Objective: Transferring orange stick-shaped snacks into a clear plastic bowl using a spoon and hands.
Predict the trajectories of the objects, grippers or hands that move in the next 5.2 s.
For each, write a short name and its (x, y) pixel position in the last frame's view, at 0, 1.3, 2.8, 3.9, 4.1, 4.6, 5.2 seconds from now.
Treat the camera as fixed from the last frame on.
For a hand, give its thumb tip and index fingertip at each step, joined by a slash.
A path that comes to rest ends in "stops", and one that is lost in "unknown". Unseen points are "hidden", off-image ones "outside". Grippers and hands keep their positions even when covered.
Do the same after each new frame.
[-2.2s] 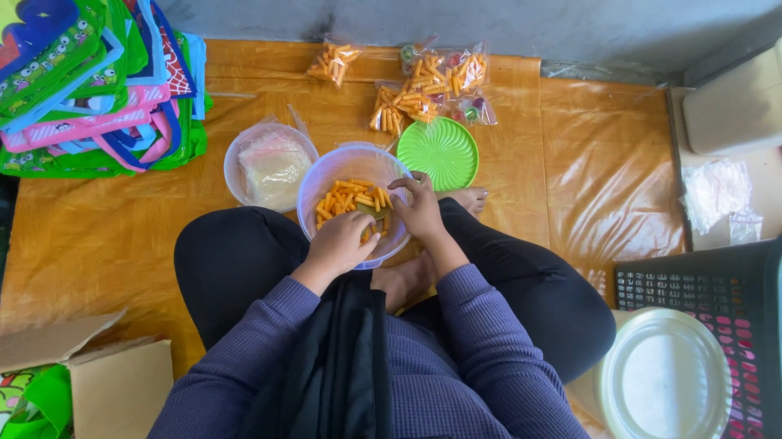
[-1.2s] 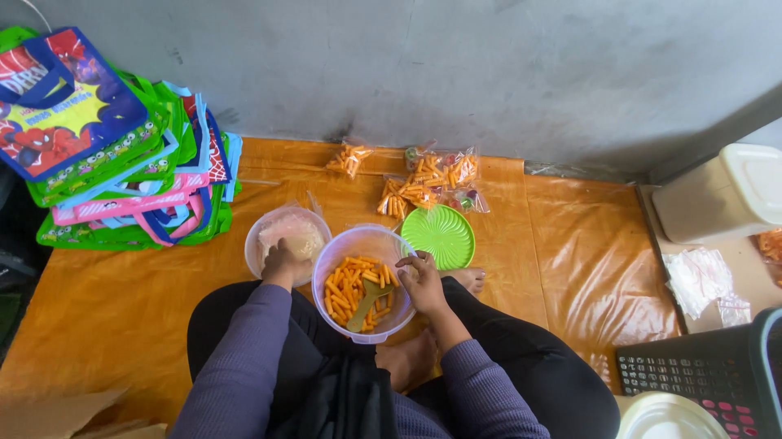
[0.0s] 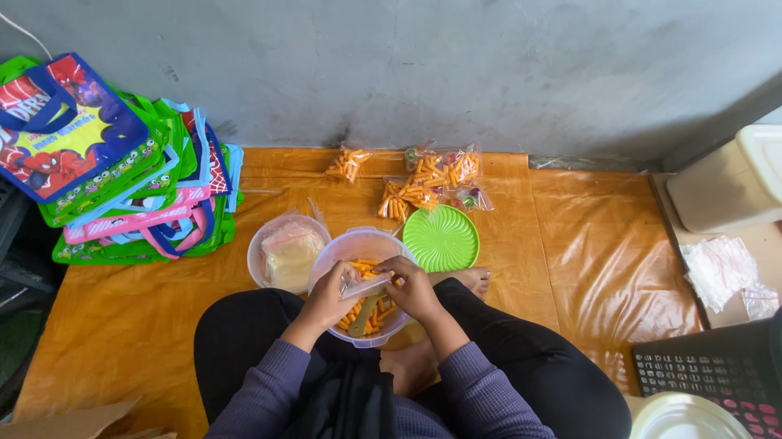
small clear plastic zip bag: (364, 283) (371, 264) (371, 263) (351, 324) (345, 319) (347, 323) (345, 351)
left hand: (363, 295)/(354, 278) (356, 274)/(357, 270) (333, 265)/(335, 257) (359, 293)/(357, 286) (365, 293)/(344, 289) (365, 312)/(380, 298) (371, 361)/(391, 313)
right hand: (385, 284)/(377, 269) (400, 259)/(400, 258) (419, 249)/(417, 248) (368, 297)/(369, 279) (361, 311)/(361, 290) (371, 300)/(370, 292) (363, 351)/(347, 335)

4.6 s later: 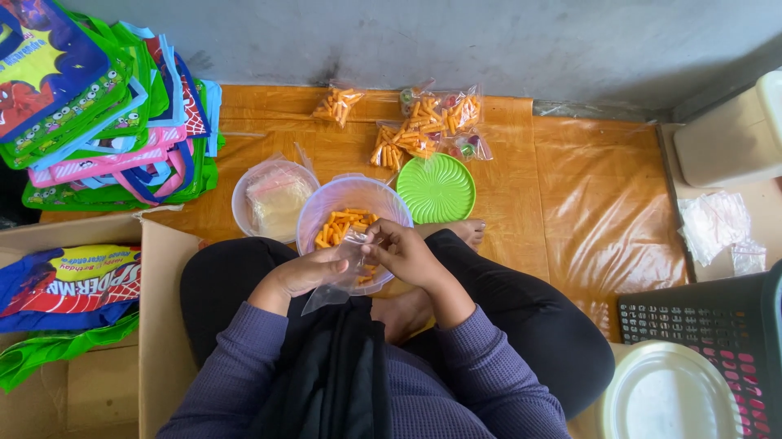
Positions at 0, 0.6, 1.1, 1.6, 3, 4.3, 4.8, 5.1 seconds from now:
olive green plastic spoon: (349, 256) (349, 256) (349, 267) (363, 257) (408, 233) (374, 227) (409, 214) (414, 216)
small clear plastic zip bag: (338, 272) (336, 300) (318, 242) (333, 230) stops
left hand: (357, 261)/(373, 248) (362, 310)/(383, 262) (320, 225)/(305, 197) (307, 214)/(304, 198) (350, 233)/(321, 204) (344, 228)/(319, 200) (345, 229)/(321, 199) (348, 230)/(326, 200)
right hand: (363, 249)/(362, 240) (354, 300)/(338, 284) (371, 285)/(347, 259) (370, 254)/(367, 246) (459, 189)/(440, 206) (401, 224)/(403, 227) (468, 185)/(449, 200) (472, 186)/(452, 203)

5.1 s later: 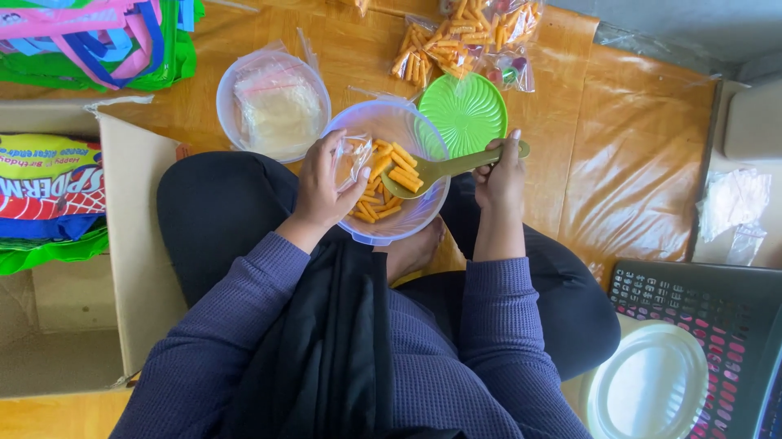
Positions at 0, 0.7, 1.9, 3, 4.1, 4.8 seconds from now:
olive green plastic spoon: (452, 166) (452, 164) (400, 206) (417, 188) (426, 186) (466, 166)
right hand: (518, 133)/(488, 149) (521, 136)/(491, 149) (410, 192)/(407, 188) (437, 155)/(439, 162) (462, 150)/(454, 163) (532, 139)/(511, 153)

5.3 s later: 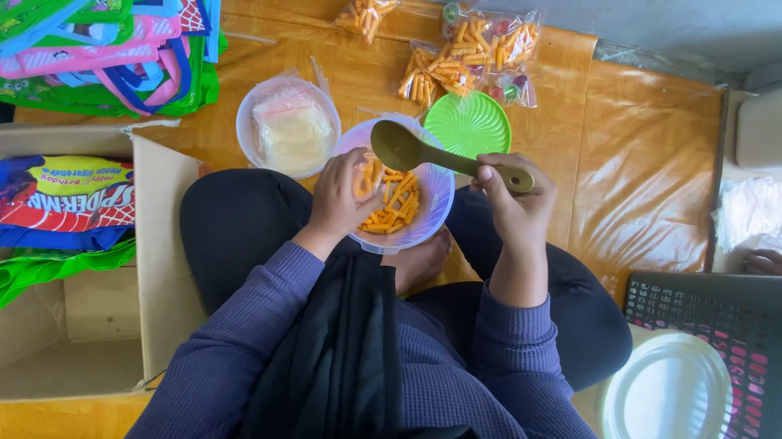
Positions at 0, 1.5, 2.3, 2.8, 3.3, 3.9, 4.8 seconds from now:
olive green plastic spoon: (445, 159) (443, 177) (457, 152) (461, 155) (392, 209) (396, 194) (448, 176)
left hand: (385, 186)/(367, 151) (373, 175)/(354, 140) (384, 185)/(362, 146) (379, 184)/(359, 144) (364, 171)/(367, 151) (382, 183)/(375, 150) (379, 180)/(375, 149)
right hand: (481, 168)/(482, 159) (486, 143)/(473, 152) (521, 143)/(499, 141) (495, 175)/(484, 161) (386, 216)/(382, 210) (390, 192)/(390, 187) (504, 132)/(477, 149)

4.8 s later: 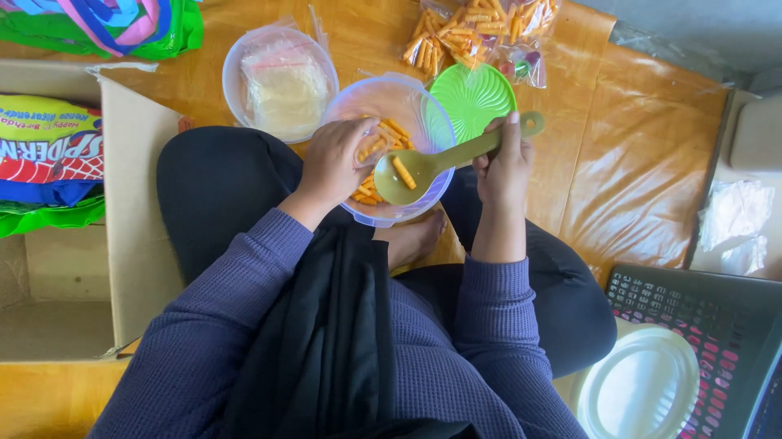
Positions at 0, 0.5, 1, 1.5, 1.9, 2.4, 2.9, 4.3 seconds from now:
olive green plastic spoon: (452, 157) (474, 169) (393, 185) (394, 179) (417, 166) (425, 162) (393, 174) (465, 153)
left hand: (378, 155)/(378, 121) (386, 169)/(379, 135) (374, 152)/(364, 119) (384, 156)/(377, 120) (383, 154)/(375, 116) (379, 146)/(367, 111) (379, 145)/(364, 108) (379, 161)/(368, 121)
right hand: (517, 115)/(485, 130) (561, 137)/(519, 149) (393, 195)/(392, 190) (389, 172)/(395, 164) (441, 134)/(437, 147) (468, 118)/(452, 138) (386, 183)/(380, 171) (543, 124)/(503, 133)

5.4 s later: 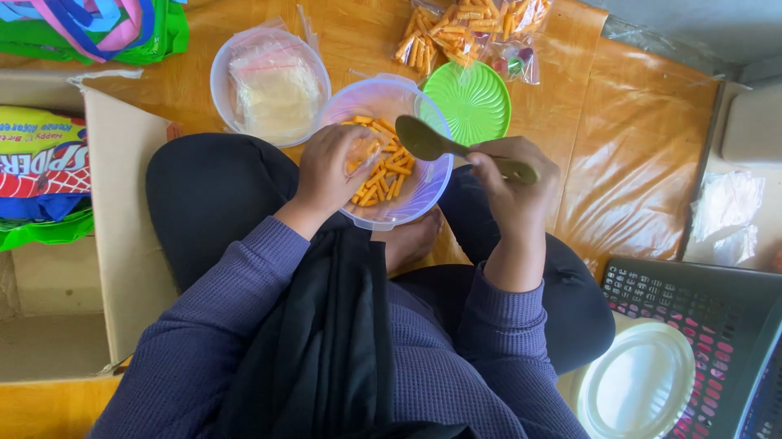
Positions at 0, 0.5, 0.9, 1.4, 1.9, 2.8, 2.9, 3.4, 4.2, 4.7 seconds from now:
olive green plastic spoon: (462, 151) (385, 180) (388, 174) (404, 165) (462, 154) (481, 145) (479, 157) (496, 171) (390, 167) (442, 161)
small clear plastic zip bag: (362, 155) (368, 158) (371, 152) (362, 145) (365, 145) (369, 156) (367, 154) (368, 155) (358, 139) (343, 130)
left hand: (378, 161)/(370, 134) (374, 159)/(376, 136) (381, 162)/(375, 126) (375, 148)/(362, 115) (381, 156)/(361, 116) (385, 169)/(365, 128) (385, 170)/(365, 128) (383, 169)/(364, 125) (367, 145)/(355, 113) (365, 135)/(334, 99)
right hand: (468, 151)/(477, 147) (372, 185)/(373, 181) (367, 178)/(369, 179) (413, 142)/(409, 150) (518, 117)/(483, 133) (559, 132)/(511, 133) (552, 141)/(508, 142) (542, 160)/(512, 156) (368, 166)/(365, 160) (483, 117)/(461, 135)

